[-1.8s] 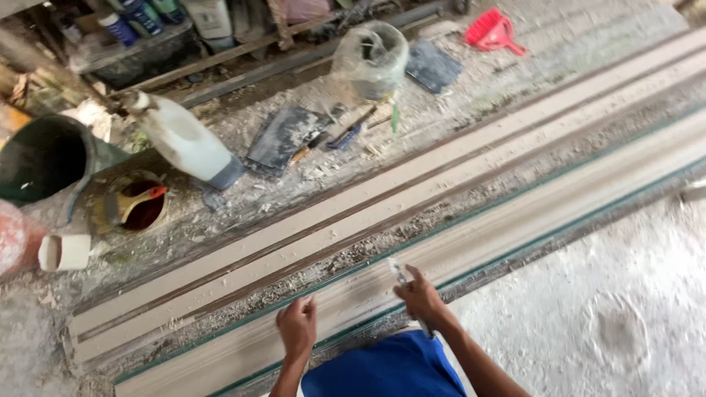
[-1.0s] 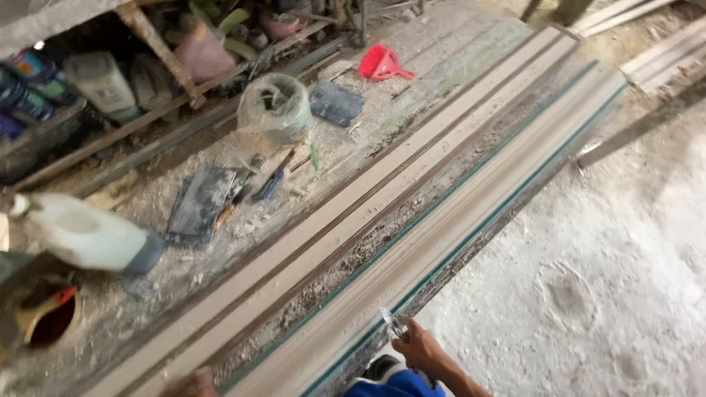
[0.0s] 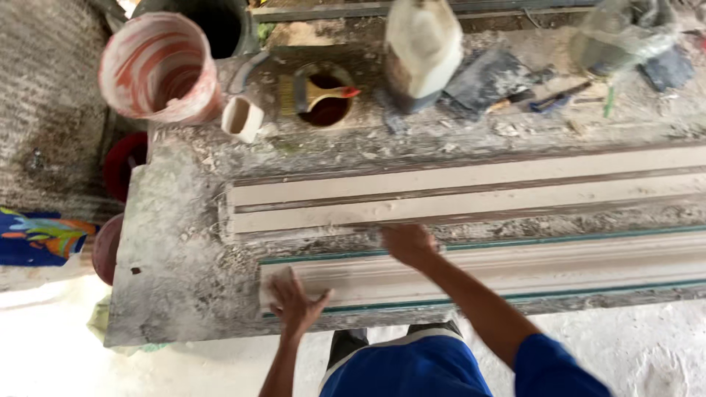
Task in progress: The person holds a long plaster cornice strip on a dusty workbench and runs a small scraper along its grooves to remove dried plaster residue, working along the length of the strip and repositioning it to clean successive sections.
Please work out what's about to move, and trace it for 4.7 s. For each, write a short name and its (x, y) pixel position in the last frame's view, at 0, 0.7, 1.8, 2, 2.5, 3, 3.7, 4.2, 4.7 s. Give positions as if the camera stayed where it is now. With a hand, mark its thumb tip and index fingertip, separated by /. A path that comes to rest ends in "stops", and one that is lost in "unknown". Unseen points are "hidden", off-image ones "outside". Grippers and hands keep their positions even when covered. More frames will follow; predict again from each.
small metal scraper: (386, 235) (378, 228) (428, 289) (423, 298) (421, 281) (396, 233) (351, 224) (357, 216) (360, 211)
left hand: (333, 286)/(287, 264) (355, 291)/(300, 266) (341, 261)/(315, 230) (406, 253)/(401, 216) (268, 221)/(234, 203) (324, 288)/(274, 275) (376, 288)/(319, 264) (387, 284)/(330, 257) (390, 278)/(333, 253)
right hand: (389, 241)/(383, 226) (379, 236)/(384, 229) (420, 298)/(431, 280) (417, 308)/(428, 291) (419, 292)/(425, 277) (401, 238)/(394, 231) (367, 230)/(352, 220) (365, 221)/(367, 215) (378, 222)/(372, 209)

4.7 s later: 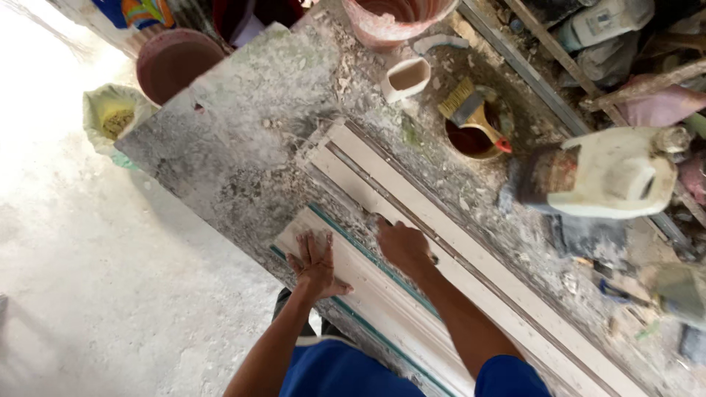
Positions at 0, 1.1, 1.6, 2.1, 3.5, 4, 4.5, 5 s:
small metal scraper: (381, 223) (384, 240) (378, 237) (370, 231) (320, 215) (311, 211) (316, 231) (308, 203)
left hand: (351, 292)/(327, 231) (348, 293)/(325, 233) (341, 297)/(319, 235) (339, 293)/(313, 234) (290, 187)/(281, 158) (284, 183)/(275, 157) (283, 183)/(274, 162) (279, 178)/(272, 165)
right hand: (386, 246)/(389, 230) (389, 254)/(386, 239) (376, 246)/(379, 236) (368, 241)/(369, 229) (328, 232)/(330, 230) (313, 224)/(312, 219) (321, 235)/(329, 250) (303, 216)/(309, 205)

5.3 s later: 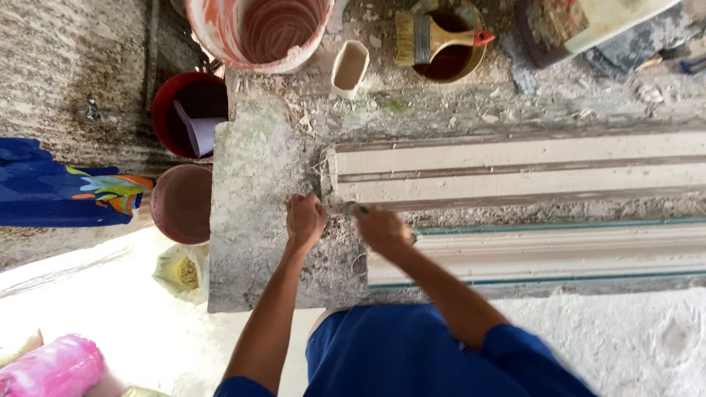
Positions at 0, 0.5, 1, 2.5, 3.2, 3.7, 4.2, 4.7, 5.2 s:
small metal scraper: (360, 211) (369, 219) (350, 212) (380, 212) (372, 206) (354, 206) (382, 214) (352, 208) (358, 209)
left hand: (320, 205)/(318, 206) (327, 203)/(332, 192) (322, 208)/(320, 205) (334, 184)/(332, 185) (340, 183)/(337, 182) (342, 182)/(338, 182) (351, 188)/(338, 187) (337, 182)/(335, 184) (335, 183)/(329, 177)
right hand: (375, 226)/(373, 212) (364, 229)/(359, 212) (361, 225)/(358, 211) (370, 223)/(369, 211) (360, 216)/(357, 205) (356, 219)/(355, 210) (364, 221)/(357, 206) (363, 219)/(373, 219) (360, 220)/(355, 210)

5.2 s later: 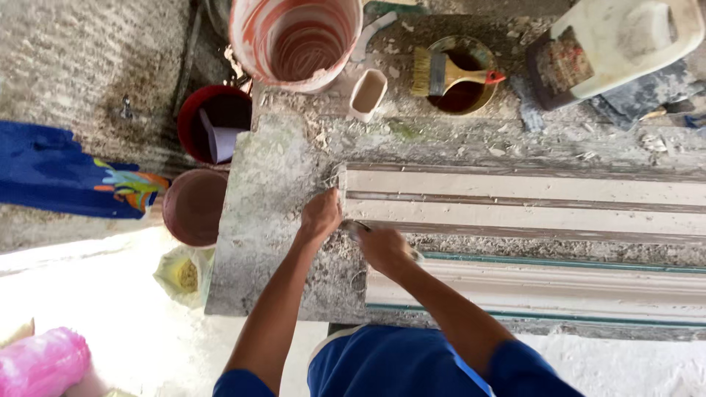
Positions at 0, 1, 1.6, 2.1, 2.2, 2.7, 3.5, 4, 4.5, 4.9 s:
small metal scraper: (361, 229) (357, 224) (497, 308) (466, 300) (470, 288) (473, 285) (494, 253) (506, 183) (516, 176) (423, 168)
left hand: (341, 201)/(336, 195) (327, 217)/(327, 216) (303, 206)/(296, 203) (261, 208)/(246, 216) (258, 218)/(244, 229) (316, 256)/(303, 264) (406, 227)/(370, 208) (402, 206)/(335, 207) (421, 208)/(360, 206) (433, 205)/(369, 199)
right hand: (362, 240)/(358, 231) (358, 234)/(360, 231) (487, 318)/(507, 302) (455, 309)/(478, 295) (458, 299)/(482, 286) (469, 303)/(483, 283) (495, 267)/(501, 248) (510, 189)/(503, 178) (502, 186)/(490, 172) (432, 177)/(426, 165)

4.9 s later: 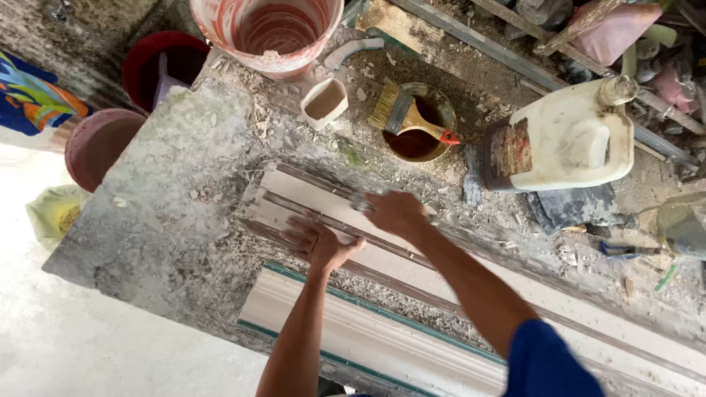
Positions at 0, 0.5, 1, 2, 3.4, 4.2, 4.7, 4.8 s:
small metal scraper: (367, 204) (345, 188) (372, 201) (337, 185) (310, 189) (307, 185) (302, 187) (339, 206)
left hand: (365, 243)/(307, 214) (374, 239)/(311, 214) (377, 240)/(314, 216) (374, 240)/(317, 216) (300, 212)/(296, 215) (297, 206)/(287, 215) (272, 197)/(273, 206) (268, 198)/(269, 202)
right hand: (372, 215)/(372, 202) (350, 200)/(354, 190) (375, 210)/(371, 198) (343, 199)/(345, 186) (318, 200)/(322, 189) (315, 195)/(323, 194) (305, 195)/(309, 190) (331, 212)/(338, 201)

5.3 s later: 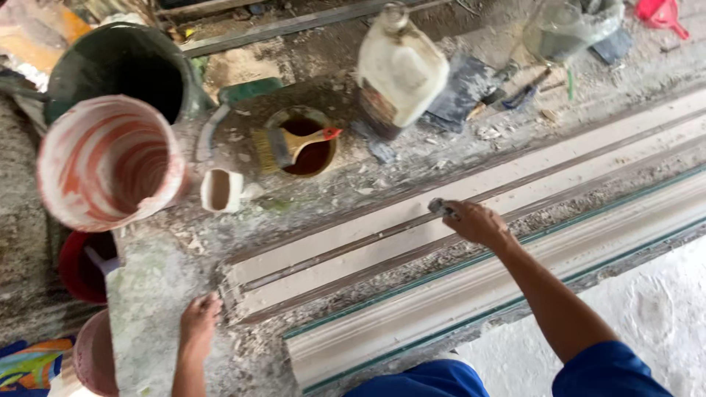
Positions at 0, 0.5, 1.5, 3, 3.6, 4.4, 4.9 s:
small metal scraper: (446, 210) (451, 188) (420, 222) (322, 236) (296, 235) (318, 232) (440, 195)
left hand: (219, 286)/(223, 295) (259, 302)/(212, 306) (309, 278)/(258, 280) (350, 271)/(289, 267) (372, 259)/(307, 256) (387, 259)/(324, 255) (353, 269)/(295, 265)
right hand: (446, 220)/(447, 203) (454, 197)/(450, 188) (434, 222)/(426, 215) (343, 238)/(330, 234) (310, 233)/(300, 233) (322, 232)/(319, 227) (436, 204)/(438, 202)

